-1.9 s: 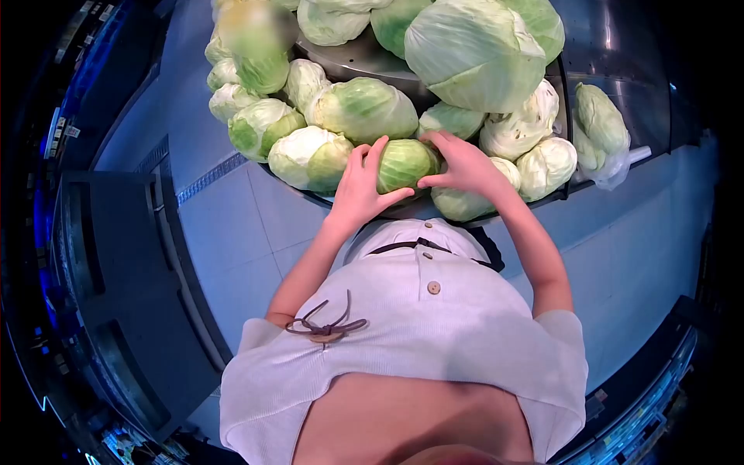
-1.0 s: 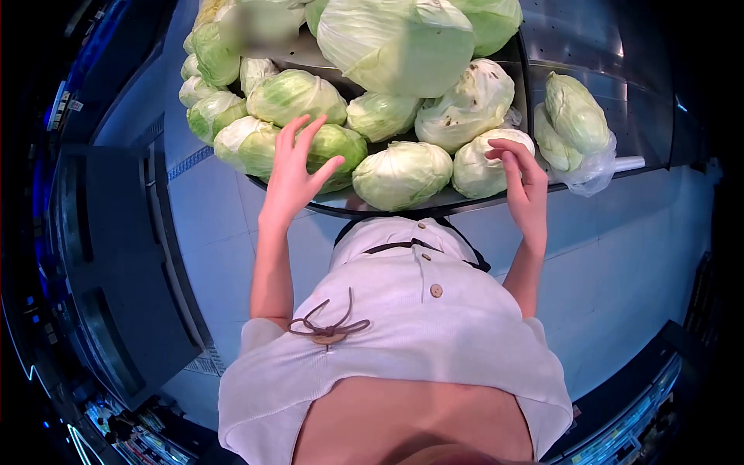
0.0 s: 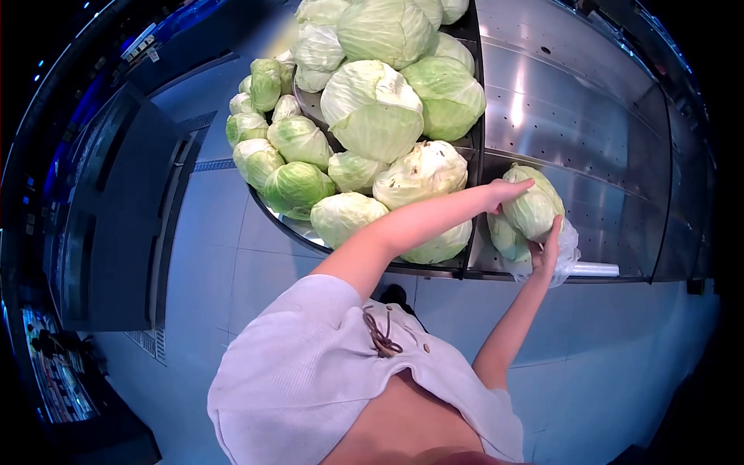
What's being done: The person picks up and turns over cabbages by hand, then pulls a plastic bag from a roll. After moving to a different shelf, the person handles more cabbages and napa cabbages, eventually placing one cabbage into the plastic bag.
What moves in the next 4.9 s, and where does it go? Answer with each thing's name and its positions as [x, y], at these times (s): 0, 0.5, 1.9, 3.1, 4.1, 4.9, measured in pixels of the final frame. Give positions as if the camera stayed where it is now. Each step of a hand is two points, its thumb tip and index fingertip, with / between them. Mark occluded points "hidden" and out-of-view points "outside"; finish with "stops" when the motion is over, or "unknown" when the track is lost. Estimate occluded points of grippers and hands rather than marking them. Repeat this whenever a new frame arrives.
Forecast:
large round pale green cabbage: [531, 202] [553, 171] [282, 80] stops
left hand: [536, 184]/[510, 193] [530, 194]/[510, 137] [255, 99]/[258, 78] [264, 100]/[263, 90] [350, 186]/[358, 186] [483, 231]/[486, 220]
right hand: [561, 215]/[545, 223] [577, 230]/[582, 204] [280, 98]/[316, 70] [271, 106]/[305, 76] [499, 262]/[498, 265] [526, 233]/[518, 234]

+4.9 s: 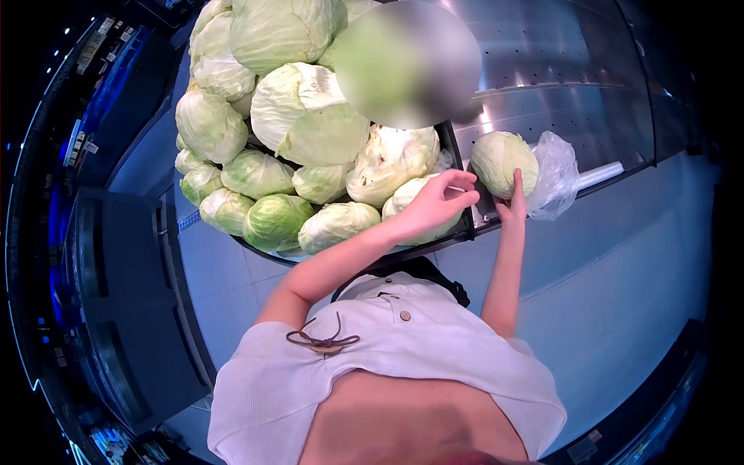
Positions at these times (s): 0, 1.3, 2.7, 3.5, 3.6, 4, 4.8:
pale cabbage with ruffled leaves: [503, 164] [484, 166] [446, 115] [442, 99] [434, 113] [390, 144] [404, 149]
left hand: [475, 197]/[474, 181] [476, 215]/[434, 156] [409, 119]/[412, 69] [410, 114]/[391, 57] [416, 151]/[379, 82] [397, 182]/[345, 146] [413, 214]/[370, 201]
right hand: [518, 169]/[510, 170] [525, 186]/[508, 166] [457, 151]/[496, 128] [480, 130]/[500, 106] [490, 135]/[489, 99] [437, 127]/[421, 98] [432, 134]/[418, 108]

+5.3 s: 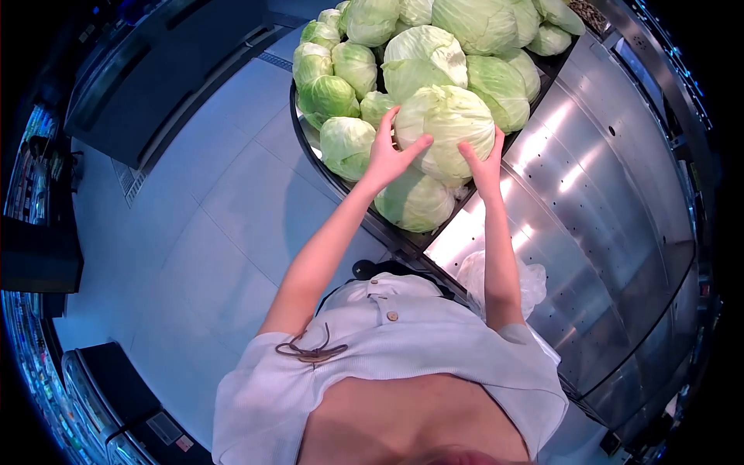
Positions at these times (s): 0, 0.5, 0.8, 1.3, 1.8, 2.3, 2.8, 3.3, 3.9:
pale cabbage with ruffled leaves: [445, 131] [460, 139] [466, 144] [467, 154] [457, 148] [448, 137] [445, 139] [453, 142] [450, 146]
left hand: [431, 141]/[401, 108] [451, 159]/[426, 107] [455, 171]/[442, 111] [450, 154]/[429, 122] [439, 144]/[423, 116] [424, 123]/[406, 99] [423, 127]/[408, 110] [425, 115]/[417, 105] [453, 78]/[473, 46]
right hand: [459, 143]/[487, 123] [474, 157]/[489, 141] [494, 160]/[504, 139] [502, 157]/[505, 149] [494, 148]/[495, 144] [482, 140]/[485, 133] [480, 147]/[481, 139] [484, 157]/[486, 149] [477, 155]/[483, 146]

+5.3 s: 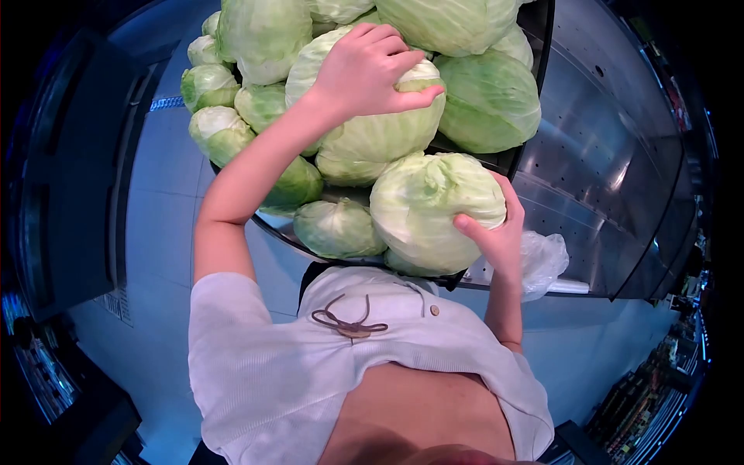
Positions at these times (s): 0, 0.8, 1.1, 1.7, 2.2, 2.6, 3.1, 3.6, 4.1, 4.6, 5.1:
pale cabbage with ruffled leaves: [438, 212] [517, 176] [490, 148] [498, 176] [457, 255] [314, 264] [335, 278] [344, 253] [483, 152] [483, 142] [487, 147]
whitish cabbage with brown spots: [417, 208] [417, 208] [417, 208] [417, 208] [424, 203] [428, 200] [425, 198] [434, 191] [432, 198] [422, 198] [422, 198]
left hand: [427, 86]/[419, 58] [436, 84]/[415, 67] [438, 83]/[410, 60] [440, 141]/[447, 90] [439, 294]/[441, 210] [304, 304]/[241, 256] [334, 311]/[264, 278] [346, 299]/[265, 255] [476, 171]/[459, 106] [477, 162]/[459, 91] [476, 159]/[473, 102]
right hand: [453, 220]/[472, 171] [560, 204]/[566, 155] [523, 164]/[531, 109] [539, 202]/[544, 134] [482, 296]/[501, 189] [444, 219]/[450, 167] [441, 221]/[454, 167] [441, 222]/[458, 170] [506, 185]/[506, 149] [493, 170]/[520, 150] [507, 173]/[522, 158]

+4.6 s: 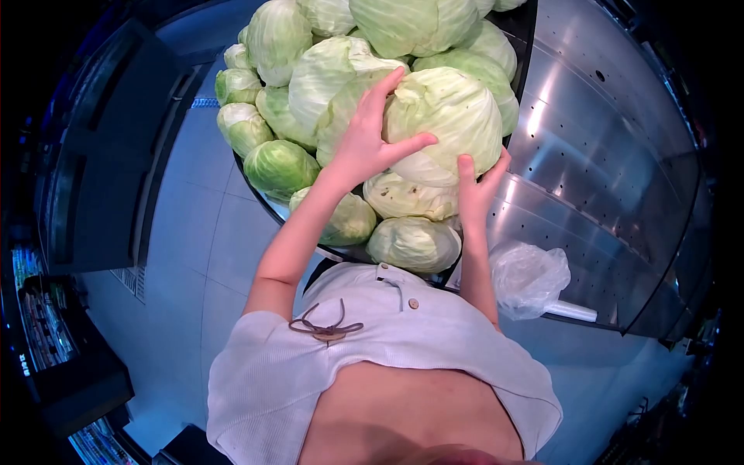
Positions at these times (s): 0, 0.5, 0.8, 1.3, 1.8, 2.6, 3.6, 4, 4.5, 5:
pale cabbage with ruffled leaves: [443, 126] [443, 127] [442, 129] [442, 136] [442, 141] [439, 143] stops
clear plastic bag: [528, 280] [528, 280] [528, 280] [528, 280] [528, 280] [528, 280] [522, 276] [554, 271] [335, 299] [245, 304]
left hand: [429, 139]/[404, 76] [426, 135]/[414, 83] [431, 133]/[420, 81] [436, 133]/[424, 79] [432, 141]/[423, 96] [430, 146]/[425, 96] [426, 283]/[435, 288] [465, 326]/[474, 269] [338, 302]/[369, 300] [215, 338]/[218, 321]
right hand: [457, 154]/[493, 140] [465, 153]/[494, 147] [479, 156]/[487, 143] [491, 152]/[485, 139] [478, 160]/[480, 154] [477, 163]/[475, 163] [531, 282]/[546, 294] [581, 281]/[578, 264] [334, 326]/[326, 301] [258, 279]/[249, 262]

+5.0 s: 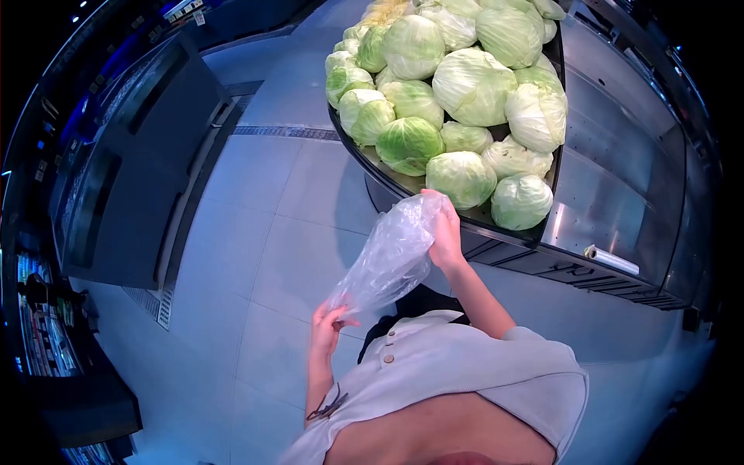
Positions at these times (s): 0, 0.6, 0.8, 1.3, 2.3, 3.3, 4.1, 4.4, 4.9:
clear plastic bag: [389, 256] [295, 180] [283, 152] [285, 107] [329, 16] [318, 37] [273, 147] [289, 139] [278, 105]
left hand: [341, 307]/[341, 289] [269, 194]/[279, 200] [248, 164]/[254, 167] [275, 100]/[278, 102] [332, 3]/[338, 3] [312, 28]/[314, 32] [337, 41]/[338, 43] [323, 48]/[326, 48] [341, 24]/[348, 21]
right hand: [431, 209]/[423, 193] [316, 152]/[313, 139] [310, 127]/[306, 115] [286, 97]/[291, 88] [304, 41]/[306, 45] [293, 37]/[315, 35] [281, 121]/[288, 116] [292, 117]/[304, 121] [276, 87]/[293, 79]

